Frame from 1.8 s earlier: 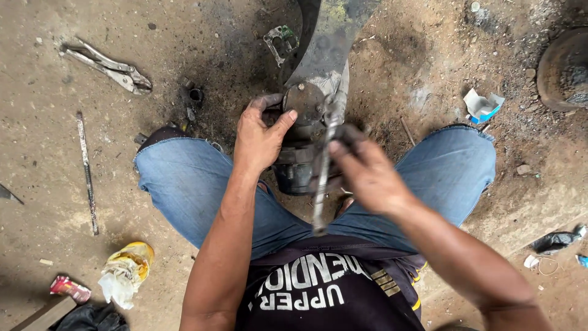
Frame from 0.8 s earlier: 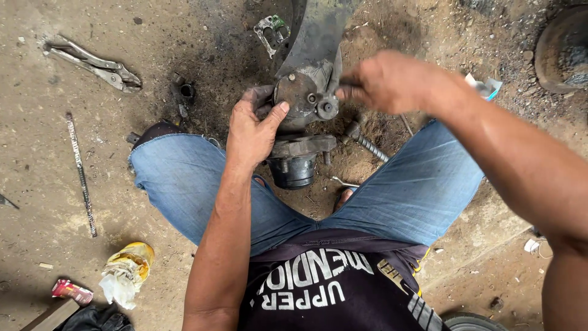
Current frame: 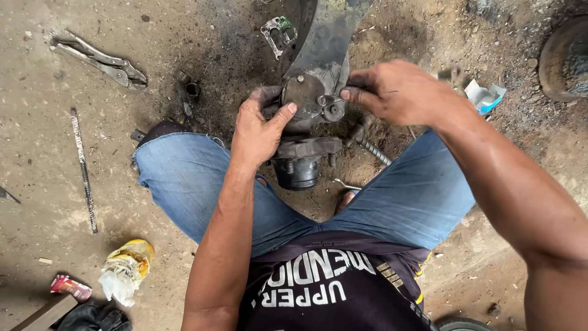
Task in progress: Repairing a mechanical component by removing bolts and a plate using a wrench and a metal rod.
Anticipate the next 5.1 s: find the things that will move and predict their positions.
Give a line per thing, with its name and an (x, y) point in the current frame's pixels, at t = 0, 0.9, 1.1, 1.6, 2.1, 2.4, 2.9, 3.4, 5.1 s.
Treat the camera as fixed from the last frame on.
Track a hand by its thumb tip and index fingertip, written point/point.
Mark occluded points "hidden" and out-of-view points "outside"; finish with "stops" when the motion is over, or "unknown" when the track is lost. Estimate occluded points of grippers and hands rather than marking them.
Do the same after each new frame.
long silver socket wrench: (400, 85) (346, 157) (387, 146) (383, 76) (363, 84) (371, 79) (380, 101) (360, 142) (390, 73)
left hand: (298, 103)/(284, 92) (297, 104)/(285, 91) (298, 104)/(285, 91) (298, 102)/(281, 90) (319, 100)/(292, 97) (320, 100)/(289, 100) (321, 97)/(288, 94) (317, 97)/(283, 92) (327, 100)/(296, 89)
right hand: (342, 94)/(349, 100) (329, 110)/(323, 122) (349, 102)/(347, 123) (336, 94)/(339, 87) (357, 90)/(375, 81) (377, 80)/(386, 76) (384, 103)/(391, 111) (369, 157)/(360, 155) (398, 70)/(403, 74)

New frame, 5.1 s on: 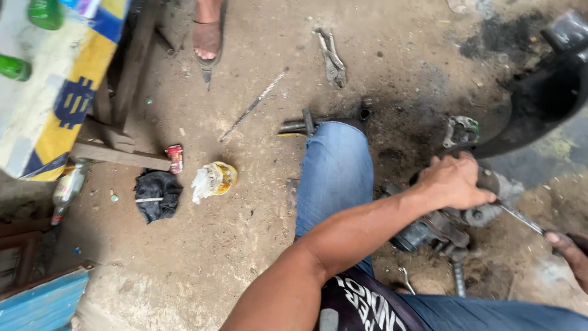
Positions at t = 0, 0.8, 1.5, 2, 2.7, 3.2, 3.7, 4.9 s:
long silver socket wrench: (537, 228) (514, 241) (505, 247) (506, 249) (503, 240) (579, 233) (531, 200) (441, 200)
left hand: (494, 199)/(465, 174) (478, 189)/(449, 157) (481, 191)/(450, 164) (484, 195)/(453, 168) (469, 173)/(465, 164) (456, 168)/(457, 169) (472, 151)/(455, 158) (495, 154)/(473, 150)
right hand: (549, 231)/(548, 239) (521, 244)/(510, 262) (519, 258)/(502, 264) (499, 257)/(505, 267) (499, 252)/(506, 257) (582, 255)/(574, 248) (543, 205)/(542, 220) (430, 200)/(419, 199)

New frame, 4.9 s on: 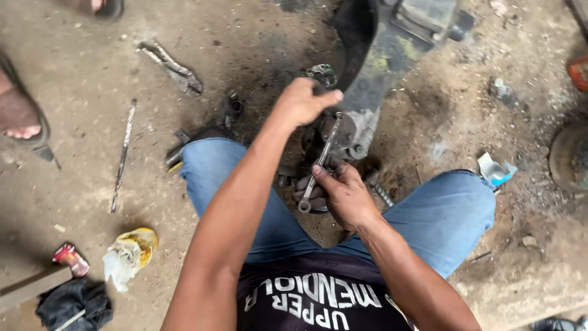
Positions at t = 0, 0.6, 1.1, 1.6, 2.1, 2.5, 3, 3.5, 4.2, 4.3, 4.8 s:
long silver socket wrench: (321, 161) (382, 123) (378, 105) (319, 166) (379, 140) (384, 117) (378, 138) (330, 168) (383, 125) (382, 122) (378, 113)
left hand: (341, 95)/(328, 98) (343, 111)/(333, 109) (337, 115)/(335, 106) (342, 116)/(333, 109) (332, 104)/(325, 104) (339, 113)/(330, 111) (339, 111)/(328, 106) (340, 92)/(325, 95) (337, 113)/(334, 111) (338, 114)/(333, 111) (335, 115)/(327, 110)
right hand: (311, 168)/(306, 168) (387, 125)/(395, 133) (408, 91)/(402, 104) (314, 171)/(314, 177) (389, 143)/(389, 159) (390, 115)/(405, 132) (390, 145)/(393, 157) (329, 181)/(320, 184) (390, 128)/(403, 143) (388, 124)/(395, 131) (383, 117)/(395, 106)

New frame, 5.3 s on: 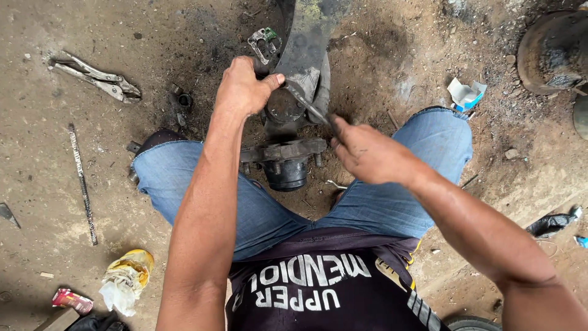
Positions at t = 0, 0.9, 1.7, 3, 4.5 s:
long silver socket wrench: (326, 121) (331, 120) (324, 77) (323, 71) (334, 85)
left hand: (282, 78)/(271, 76) (273, 56)/(265, 75) (275, 82)/(263, 85) (282, 79)/(275, 76) (271, 70)/(277, 78)
right hand: (333, 145)/(327, 132) (340, 136)/(326, 139) (333, 76)/(356, 72) (328, 76)/(351, 69) (338, 86)/(358, 88)

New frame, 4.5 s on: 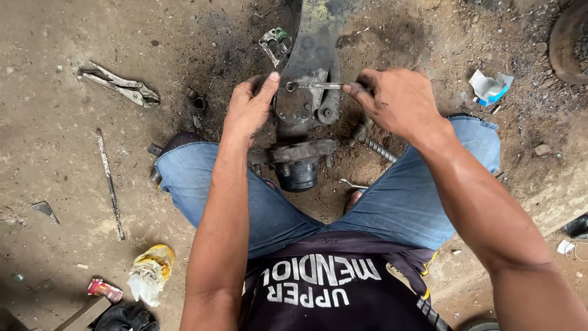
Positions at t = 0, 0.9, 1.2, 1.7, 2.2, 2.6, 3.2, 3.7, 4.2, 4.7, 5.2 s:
long silver socket wrench: (341, 86) (333, 78) (333, 86) (357, 95) (352, 92) (347, 89) (342, 85) (349, 88) (404, 172) (432, 213) (474, 169)
left hand: (277, 75)/(284, 82) (287, 84)/(276, 80) (288, 82)/(278, 80) (299, 98)/(291, 85) (307, 104)/(287, 87) (307, 106)/(286, 87) (305, 105)/(283, 87) (305, 104)/(285, 89) (271, 87)/(270, 88) (273, 84)/(270, 91) (262, 83)/(259, 90)
right hand: (344, 89)/(366, 89) (335, 77)/(355, 67) (334, 88)/(366, 86) (359, 96)/(392, 93) (351, 93)/(371, 72) (382, 66)/(367, 68) (345, 89)/(364, 70) (345, 95)/(366, 78) unknown

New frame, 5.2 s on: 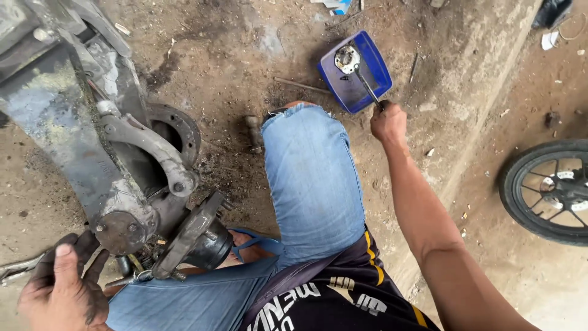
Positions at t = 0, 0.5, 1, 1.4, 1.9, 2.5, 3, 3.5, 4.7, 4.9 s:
long silver socket wrench: (369, 90) (376, 65) stops
blue plastic tub: (355, 72) (371, 71) (382, 55) stops
left hand: (62, 243)/(74, 242) (77, 247)/(86, 234) outside outside outside outside (283, 113)/(350, 71) unknown
right hand: (379, 107)/(379, 105) (397, 94)/(404, 95) outside (363, 95)/(388, 87) outside unknown

